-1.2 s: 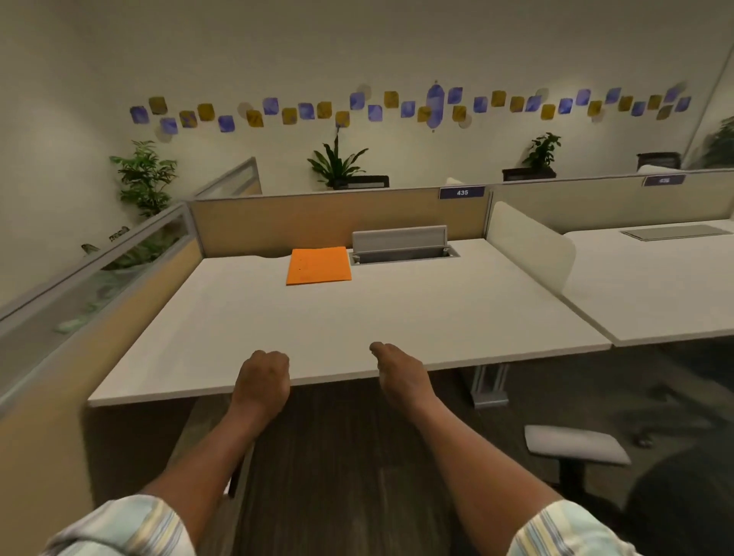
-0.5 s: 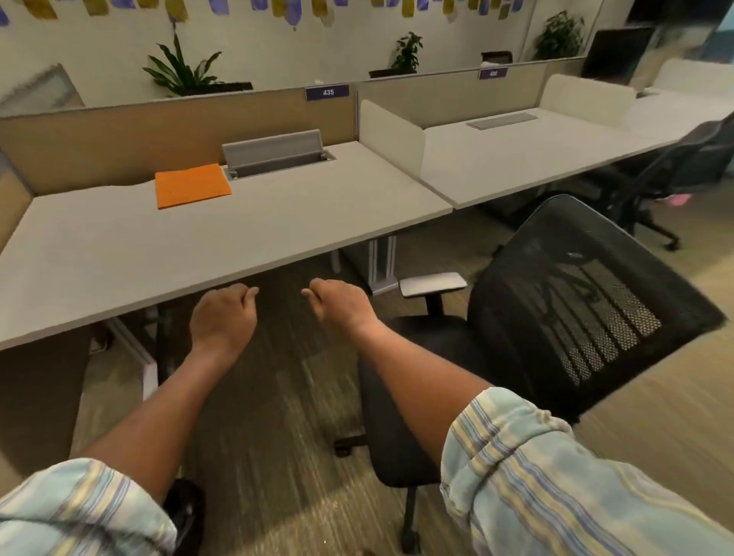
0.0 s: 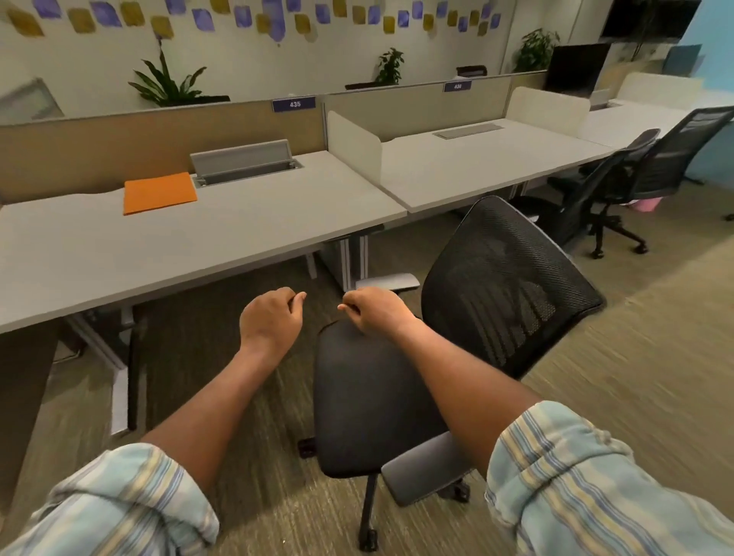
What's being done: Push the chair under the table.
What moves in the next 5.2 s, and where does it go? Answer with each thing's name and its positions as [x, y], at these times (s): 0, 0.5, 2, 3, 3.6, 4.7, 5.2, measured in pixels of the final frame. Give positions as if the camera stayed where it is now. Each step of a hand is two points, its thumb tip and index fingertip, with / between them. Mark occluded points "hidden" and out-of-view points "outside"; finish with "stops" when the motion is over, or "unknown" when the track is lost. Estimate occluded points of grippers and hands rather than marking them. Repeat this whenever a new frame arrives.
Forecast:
black mesh-back office chair: [453, 332] [453, 332] [440, 353] [441, 357] [441, 356] [440, 377] [414, 373]
left hand: [301, 294]/[295, 313] [468, 344]/[448, 339] [441, 463]/[422, 483] unknown
right hand: [341, 307]/[348, 312] [495, 277]/[490, 281] [534, 295]/[534, 272] [535, 297]/[535, 274] [534, 297]/[545, 251] [571, 271]/[577, 284] [564, 297]/[544, 258]

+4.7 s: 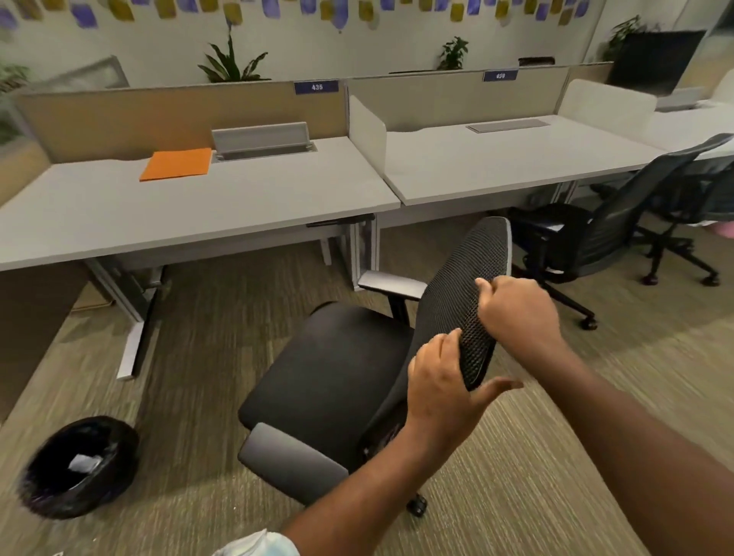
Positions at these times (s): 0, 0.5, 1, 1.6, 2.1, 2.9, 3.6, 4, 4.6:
black mesh-back office chair: [384, 378] [358, 371] [325, 352] [264, 374] [205, 345] [161, 292] [176, 248] [173, 234] [158, 231]
left hand: [520, 378]/[463, 331] [445, 385]/[394, 347] [381, 374]/[349, 349] [234, 344]/[232, 327] [141, 324]/[154, 304] [98, 263]/[100, 253] [106, 225]/[106, 222] [109, 211]/[112, 210] [108, 211]/[109, 209]
right hand: [486, 278]/[497, 296] [502, 311]/[488, 263] [461, 297]/[439, 272] [365, 293]/[356, 276] [294, 281]/[291, 273] [226, 242]/[226, 241] [213, 213]/[216, 210] [212, 202]/[214, 200] [212, 200]/[211, 201]

